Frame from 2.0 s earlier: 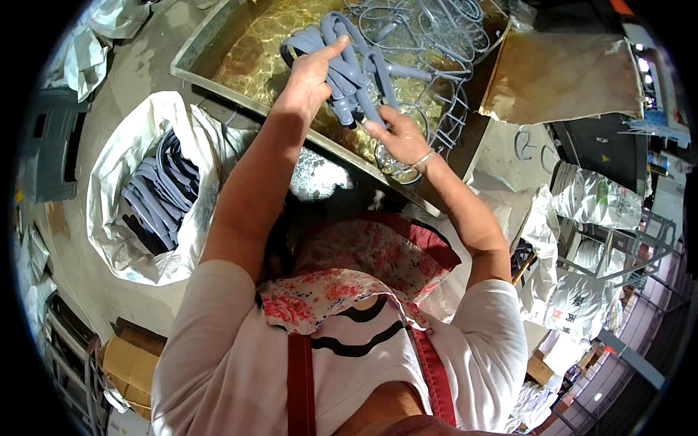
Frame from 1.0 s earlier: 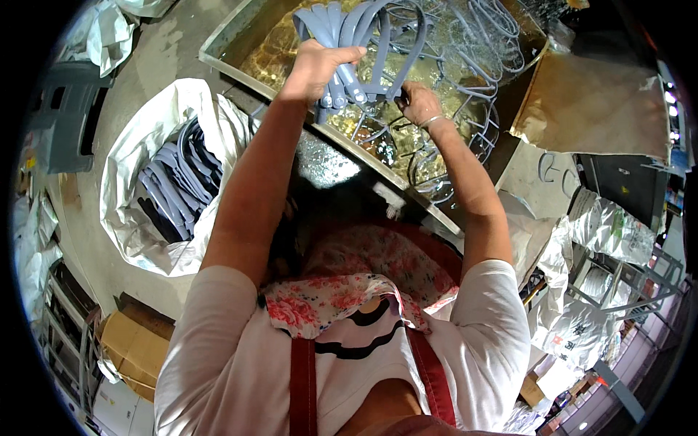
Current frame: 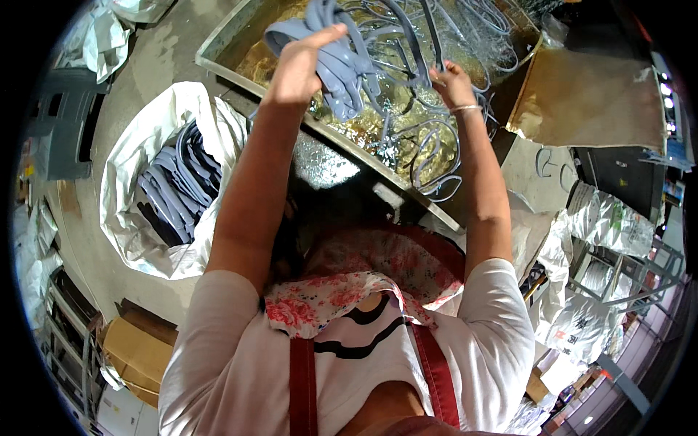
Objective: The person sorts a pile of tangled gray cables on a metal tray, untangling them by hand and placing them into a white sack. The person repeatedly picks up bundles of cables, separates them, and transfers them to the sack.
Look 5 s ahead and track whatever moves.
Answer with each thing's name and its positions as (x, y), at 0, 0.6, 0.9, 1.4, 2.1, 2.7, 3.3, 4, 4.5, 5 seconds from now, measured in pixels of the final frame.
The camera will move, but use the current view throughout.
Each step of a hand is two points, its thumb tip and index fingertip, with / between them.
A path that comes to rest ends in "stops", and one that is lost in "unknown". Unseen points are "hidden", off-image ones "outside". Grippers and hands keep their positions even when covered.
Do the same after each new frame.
bundle of gray plastic bands: (338, 54) (301, 39) (342, 38) (369, 57) (362, 62) (381, 67) (370, 69) (395, 42) (378, 31) (378, 29)
left hand: (341, 32)/(345, 33) (316, 6)/(307, 10) (377, 50)/(372, 48) (362, 33)/(365, 37) (329, 25)/(335, 31) (344, 27)/(348, 31) (329, 28)/(338, 30) (310, 16)/(327, 28) (292, 16)/(309, 21) (288, 14)/(318, 15)
right hand: (431, 73)/(431, 70) (461, 100)/(466, 109) (468, 98)/(487, 99) (464, 80)/(472, 65) (410, 148)/(408, 139) (549, 260)/(569, 247) (498, 196)/(501, 194) outside outside outside

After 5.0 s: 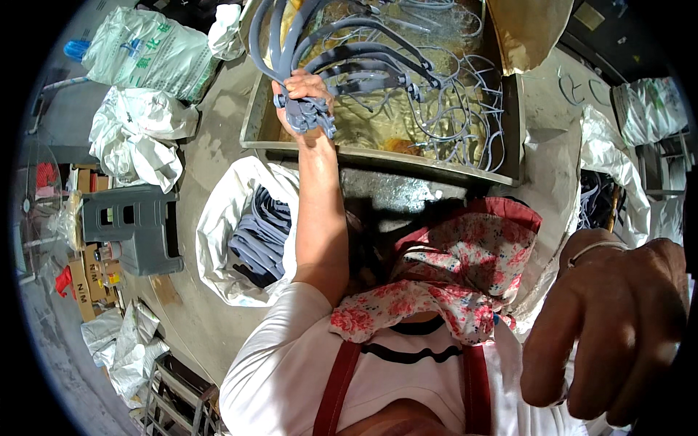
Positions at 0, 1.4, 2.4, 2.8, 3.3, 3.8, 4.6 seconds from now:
bundle of gray plastic bands: (327, 63) (365, 76) (390, 98) (378, 115) (353, 120) (360, 135) (343, 79)
left hand: (272, 85)/(289, 76) (383, 95)/(380, 83) (366, 83)/(380, 86) (330, 81)/(372, 67) (304, 111)/(339, 79) (296, 148)/(327, 132) (275, 110)/(288, 100)

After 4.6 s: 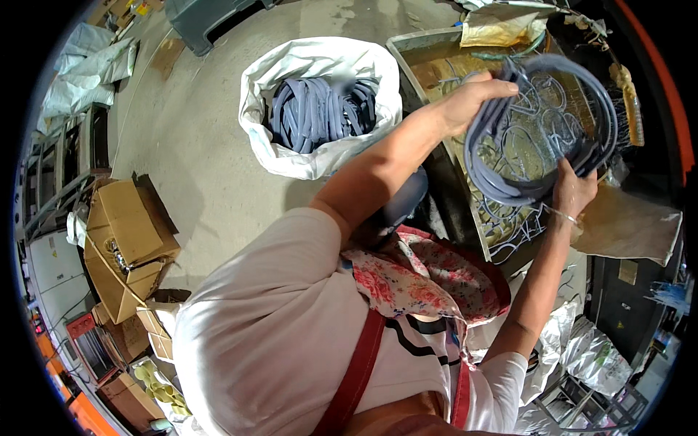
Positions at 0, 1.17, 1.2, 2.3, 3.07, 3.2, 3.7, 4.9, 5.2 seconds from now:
bundle of gray plastic bands: (540, 131) (351, 98) (351, 101) (321, 78) (321, 78) hidden hidden hidden hidden
white woven sack of gray bands: (322, 107) (326, 108) (324, 111) (316, 81) (313, 67) (306, 61) (316, 74) stops
left hand: (510, 90)/(514, 95) (330, 102)/(314, 92) (331, 104)/(315, 91) (203, 55)/(208, 58) (340, 63)/(351, 55) (356, 63)/(367, 56) (293, 25)/(289, 18) (477, 109)/(473, 113) (474, 111)/(469, 113)
right hand: (564, 155)/(571, 151) (394, 104)/(399, 100) (391, 104)/(396, 99) (413, 20)/(414, 12) (376, 43)/(383, 41) (364, 34)/(373, 34) (510, 189)/(512, 192) (496, 147)/(501, 145) (474, 132)/(477, 134)

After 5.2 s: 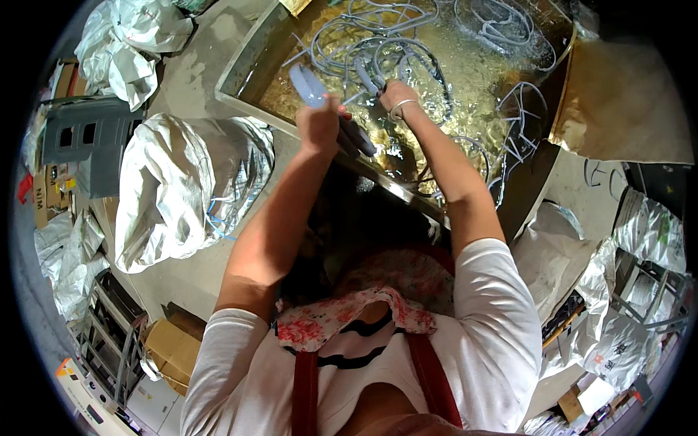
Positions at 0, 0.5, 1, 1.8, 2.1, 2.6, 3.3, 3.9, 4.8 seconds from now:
bundle of gray plastic bands: (325, 104) (369, 104) (419, 111) (414, 115) (398, 110) (342, 79) (349, 86) (398, 103) (319, 72)
left hand: (338, 93)/(337, 98) (357, 84)/(368, 89) (375, 93)/(385, 95) (431, 115)/(431, 105) (410, 119)/(404, 102) (344, 81)/(345, 83) (377, 80)/(379, 80) (420, 116)/(413, 110) (316, 53)/(317, 55)
right hand: (380, 93)/(388, 90) (399, 146)/(409, 113) (470, 138)/(469, 124) (461, 111)/(455, 93) (454, 97)/(457, 63) (476, 78)/(477, 84) (494, 131)/(497, 124) (462, 93)/(463, 79) (481, 136)/(493, 140)

